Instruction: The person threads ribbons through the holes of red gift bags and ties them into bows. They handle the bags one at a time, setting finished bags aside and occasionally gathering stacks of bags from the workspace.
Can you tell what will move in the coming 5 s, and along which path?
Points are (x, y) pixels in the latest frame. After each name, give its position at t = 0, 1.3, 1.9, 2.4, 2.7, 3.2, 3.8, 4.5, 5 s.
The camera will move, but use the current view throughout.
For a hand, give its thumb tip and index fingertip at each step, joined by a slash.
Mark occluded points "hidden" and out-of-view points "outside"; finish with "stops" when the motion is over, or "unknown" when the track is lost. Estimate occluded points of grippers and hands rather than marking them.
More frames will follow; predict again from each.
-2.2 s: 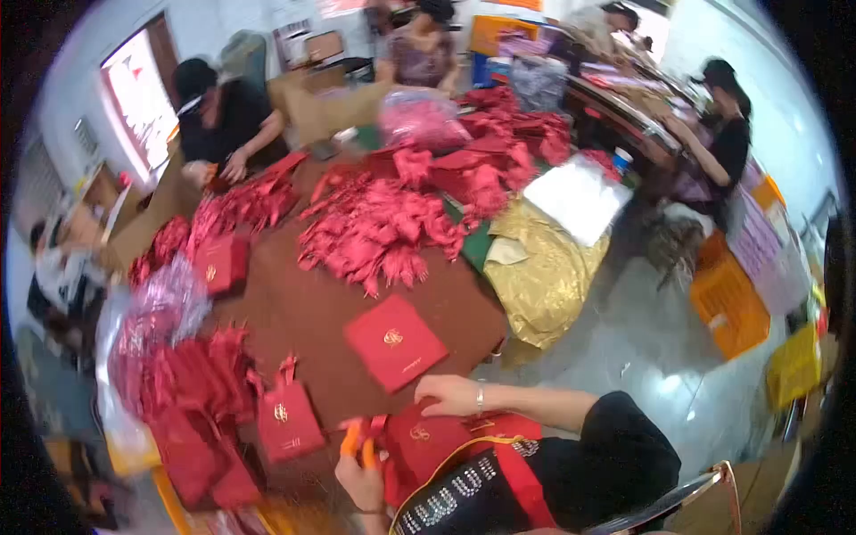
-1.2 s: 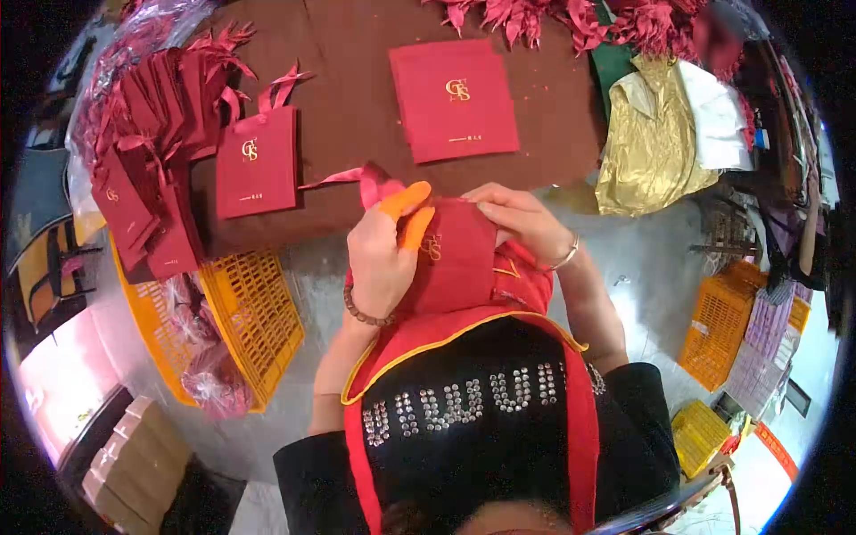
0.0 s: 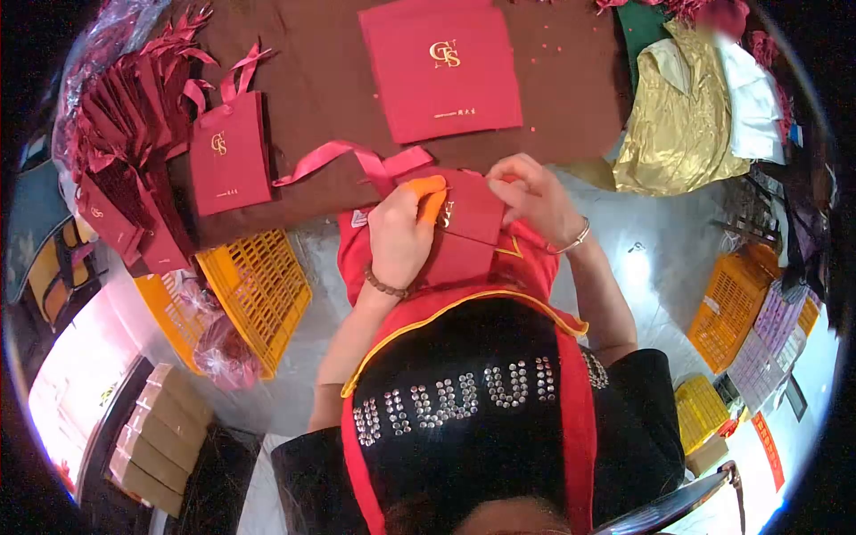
red gift bag with gold logo: (457, 227) (455, 236) (460, 241) (461, 249) (462, 247) (462, 248) (436, 273) (430, 251) (469, 230)
red satin ribbon: (364, 158) (365, 151) (361, 161) (338, 162) (339, 159) (336, 162) (317, 183) (449, 213) (507, 182)
left hand: (436, 195)/(435, 186) (445, 202)/(442, 196) (451, 224)/(455, 208) (451, 227)/(446, 191) (451, 225)/(447, 189) (454, 221)/(448, 196) (437, 228)/(430, 224) (472, 135)/(459, 128) (400, 204)/(413, 139)
right hand: (492, 185)/(491, 182) (477, 187)/(475, 189) (489, 201)/(482, 199) unknown

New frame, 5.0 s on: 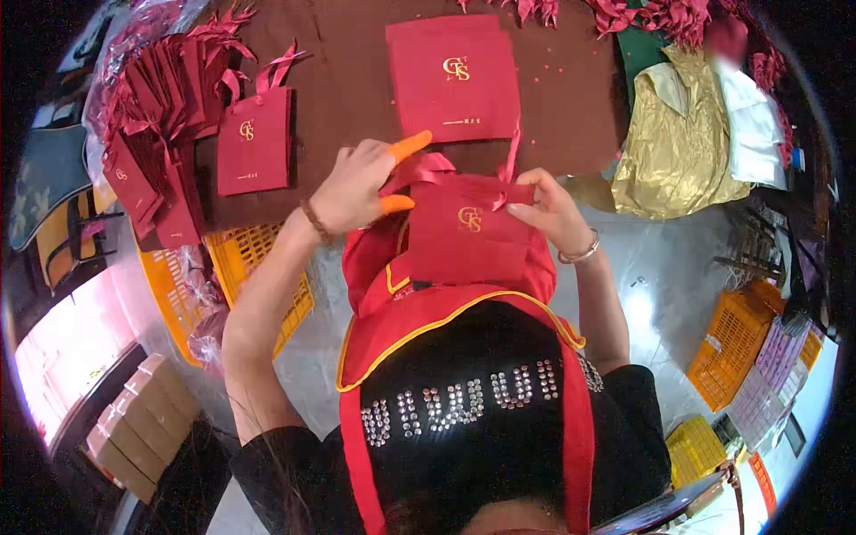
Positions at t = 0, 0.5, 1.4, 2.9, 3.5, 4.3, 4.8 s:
red gift bag with gold logo: (468, 230) (472, 228) (463, 230) (474, 233) (475, 235) (473, 240) (447, 247)
red satin ribbon: (506, 185) (445, 208) (424, 208) (475, 217) (481, 222) (451, 243) (430, 257)
left hand: (406, 199)/(422, 140) (368, 227)/(374, 201) (354, 191)/(363, 161) (440, 213)/(441, 202) (447, 213)/(444, 210) (464, 209)/(452, 193) (437, 220)/(426, 214)
right hand: (511, 208)/(512, 186) (511, 216)/(516, 196) (494, 184)/(494, 168) (482, 188)/(487, 182) (482, 198)/(482, 192) (483, 206)/(481, 192) (456, 236)/(460, 227)

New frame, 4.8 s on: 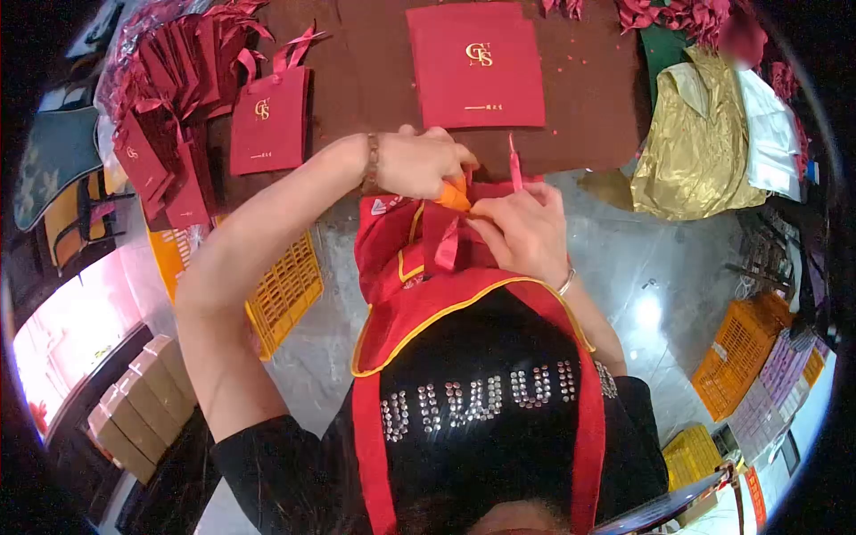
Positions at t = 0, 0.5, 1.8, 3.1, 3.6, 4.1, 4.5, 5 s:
red gift bag with gold logo: (465, 234) (473, 226) (466, 236) (467, 215) (472, 218) (471, 215) (474, 223) (473, 237)
red satin ribbon: (447, 243) (470, 217) (469, 201) (469, 177) (475, 180) (471, 178) (474, 188) (473, 204)
left hand: (456, 206)/(445, 199) (476, 141)/(472, 140) (499, 82)/(492, 89) (434, 200)/(436, 190) (427, 203)/(443, 187) (384, 137)/(383, 127) (411, 137)/(411, 109) (413, 156)/(419, 130)
right hand: (475, 222)/(480, 213) (487, 219)/(490, 210) (488, 268)/(482, 224) (484, 239)/(489, 189) (487, 245)/(489, 192) (489, 236)/(493, 187) (494, 243)/(496, 194) (495, 263)/(488, 219)

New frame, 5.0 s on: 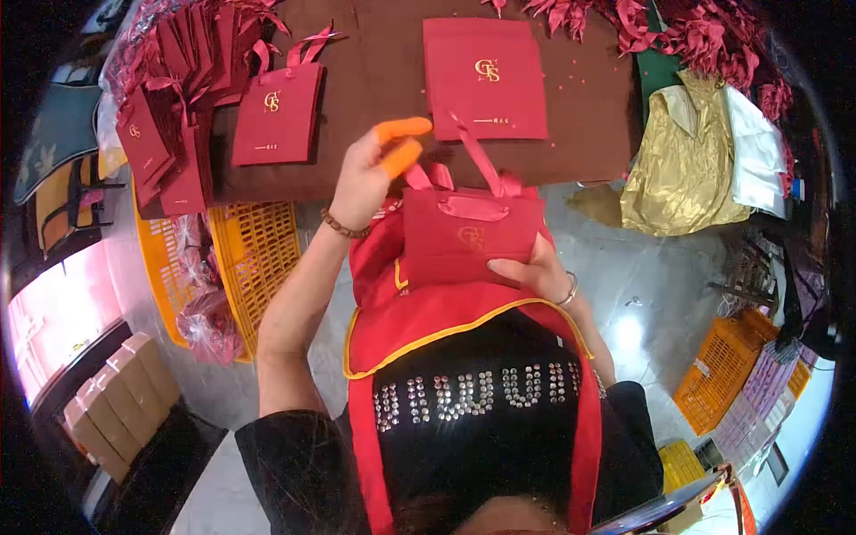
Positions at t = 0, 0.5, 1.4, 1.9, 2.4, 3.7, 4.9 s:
red gift bag with gold logo: (471, 241) (464, 193) (273, 110) stops
red satin ribbon: (473, 207) (475, 153) (276, 72) stops
left hand: (421, 156)/(427, 132) (424, 244)/(406, 190) (321, 130)/(303, 113) (380, 128)/(371, 106) (413, 122)/(412, 97) (456, 53)/(470, 39) (519, 37)/(515, 43)
right hand: (493, 264)/(487, 222) (477, 220)/(488, 176) (546, 503)/(513, 509) (539, 490)/(534, 503) outside/(623, 530) (570, 134)/(556, 156) (553, 21)/(522, 9)

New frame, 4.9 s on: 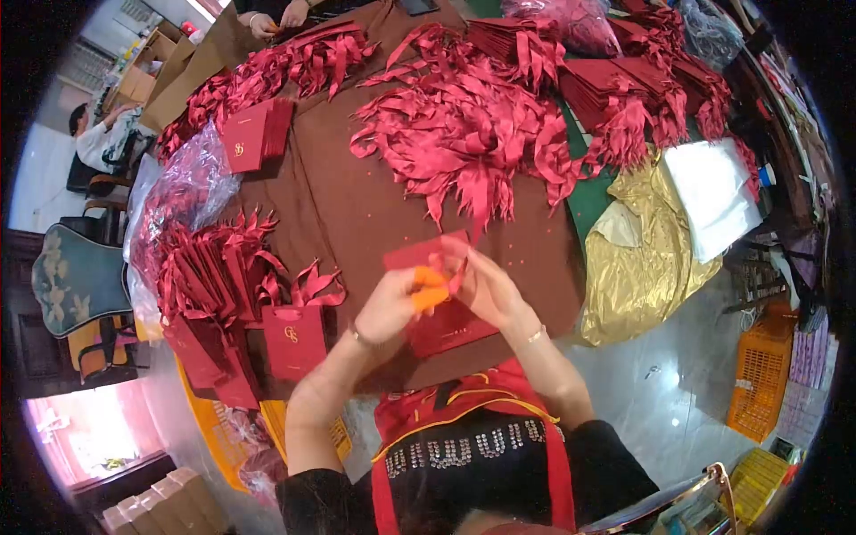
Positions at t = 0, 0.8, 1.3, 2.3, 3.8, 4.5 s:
red gift bag with gold logo: (444, 314) (444, 314) (444, 314) (442, 310) (450, 324) (452, 347)
red satin ribbon: (457, 267) (413, 317) (371, 350) (404, 351) (401, 370) (375, 376)
left hand: (443, 294)/(444, 293) (359, 326)/(352, 309) (440, 305)/(435, 292) (402, 302)/(412, 302) (417, 311)/(427, 304) (443, 320)/(442, 312)
right hand: (470, 251)/(447, 239) (478, 266)/(457, 261) (440, 309)/(436, 281) (462, 286)/(464, 263) (482, 304)/(482, 288) (473, 318)/(475, 313)

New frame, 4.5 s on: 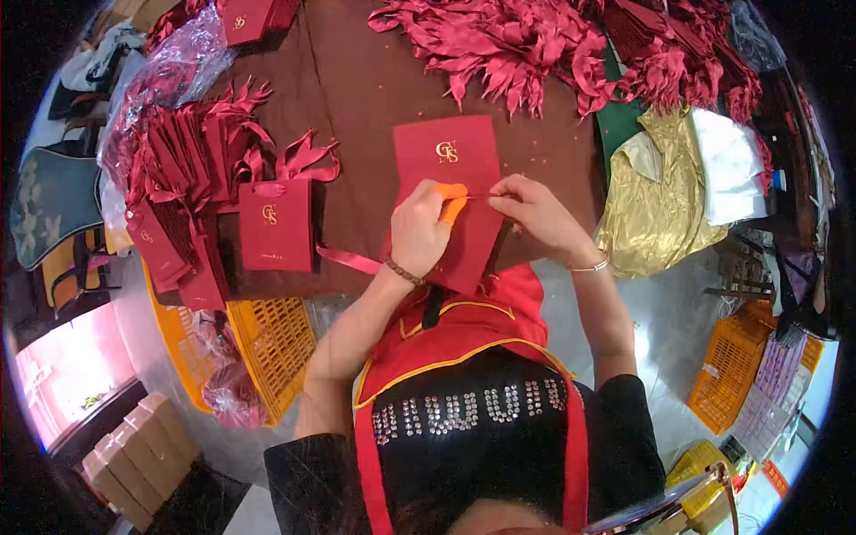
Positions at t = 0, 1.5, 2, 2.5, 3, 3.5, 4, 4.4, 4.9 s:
red gift bag with gold logo: (461, 238) (485, 290) (490, 296) (489, 297) (486, 299) (476, 309) (471, 313) (465, 308) (464, 284)
red satin ribbon: (368, 263) (372, 268) (379, 270) (387, 268) (384, 265) (375, 259) (411, 299) (450, 320) (455, 291)
left hand: (458, 202)/(457, 194) (480, 265)/(481, 254) (485, 270)/(481, 262) (488, 280)/(487, 273) (482, 268)/(485, 245) (476, 266)/(491, 238) (489, 277)/(509, 237) (513, 225)/(519, 185) (414, 309)/(422, 285)
right hand: (493, 205)/(492, 203) (505, 264)/(504, 256) (507, 275)/(509, 260) (505, 270)/(508, 260) (503, 278)/(505, 265) (500, 295)/(499, 283) (502, 293)/(506, 283) (501, 293)/(505, 280) (505, 268)/(504, 260)

